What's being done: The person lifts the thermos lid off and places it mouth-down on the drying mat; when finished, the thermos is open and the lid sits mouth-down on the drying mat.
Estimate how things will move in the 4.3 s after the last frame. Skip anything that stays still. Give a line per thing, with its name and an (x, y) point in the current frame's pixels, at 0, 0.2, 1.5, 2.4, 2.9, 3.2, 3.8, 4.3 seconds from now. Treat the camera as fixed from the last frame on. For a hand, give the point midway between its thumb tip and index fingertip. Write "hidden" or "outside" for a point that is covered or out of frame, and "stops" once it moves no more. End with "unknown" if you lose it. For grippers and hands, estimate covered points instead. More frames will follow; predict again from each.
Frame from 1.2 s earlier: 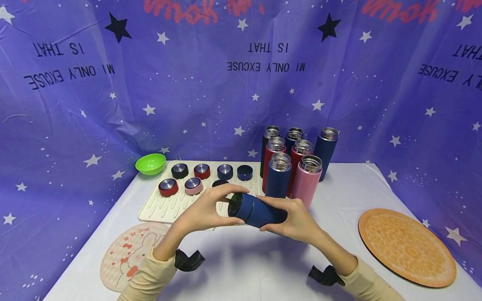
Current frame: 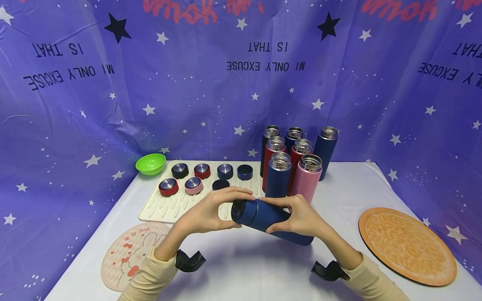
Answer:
navy blue thermos lid: (243, 212) (242, 208) (242, 203) (243, 203) (246, 210) (245, 209) (238, 197) (233, 195)
left hand: (245, 214) (245, 210) (247, 205) (246, 206) (248, 213) (247, 212) (242, 198) (238, 196)

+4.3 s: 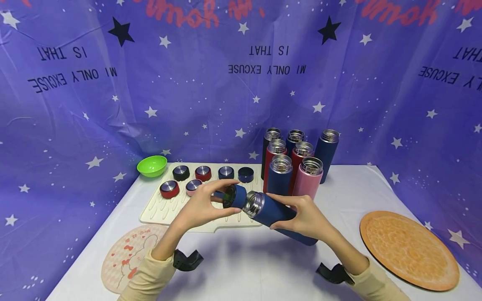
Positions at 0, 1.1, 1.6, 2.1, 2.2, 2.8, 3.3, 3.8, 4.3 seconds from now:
navy blue thermos body: (282, 218) (322, 199) (340, 188) (349, 178) (349, 175) (346, 169) (334, 170) (329, 171) (327, 172)
navy blue thermos lid: (234, 197) (232, 192) (242, 190) (249, 191) stops
left hand: (238, 198) (236, 193) (244, 192) (251, 192) (251, 192) (251, 192) (247, 191) (234, 199) (229, 200)
right hand: (268, 213) (327, 186) (347, 173) (357, 162) (358, 161) (355, 156) (344, 157) (336, 159) (334, 160)

